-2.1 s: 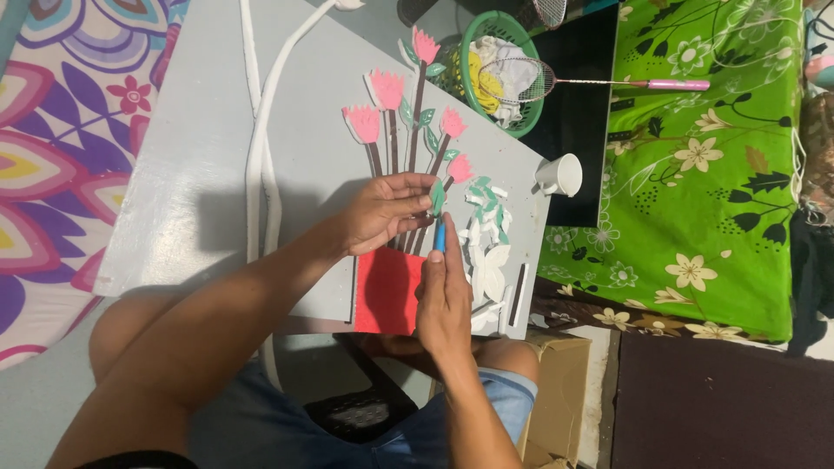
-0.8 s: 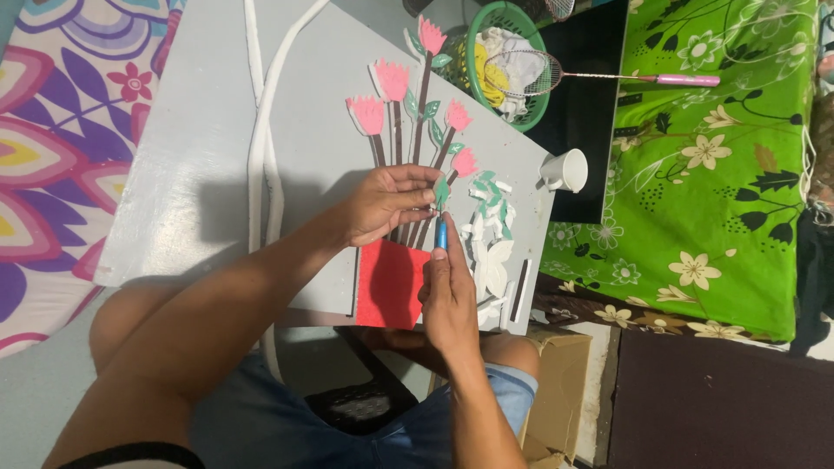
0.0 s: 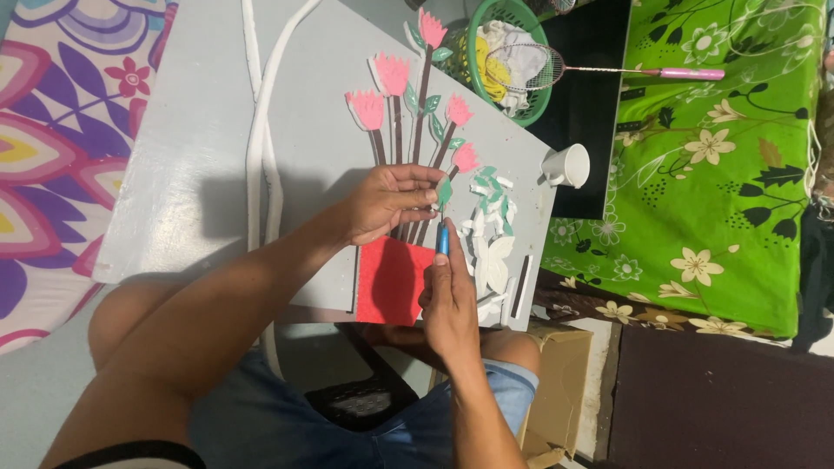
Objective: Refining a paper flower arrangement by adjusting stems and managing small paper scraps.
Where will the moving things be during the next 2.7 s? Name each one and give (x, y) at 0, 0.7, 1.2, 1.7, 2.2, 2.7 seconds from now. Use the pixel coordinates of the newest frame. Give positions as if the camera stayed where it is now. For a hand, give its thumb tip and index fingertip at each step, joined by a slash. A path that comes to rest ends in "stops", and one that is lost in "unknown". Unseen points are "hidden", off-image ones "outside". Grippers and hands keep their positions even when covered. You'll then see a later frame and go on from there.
blue craft knife: (443, 242) (441, 230) (442, 229) (441, 236) (459, 244) (459, 233)
right hand: (447, 259)/(445, 226) (443, 244)/(447, 209) (445, 241)/(448, 208) (444, 253)/(444, 222) (468, 250)/(465, 220) (462, 236)/(465, 205)

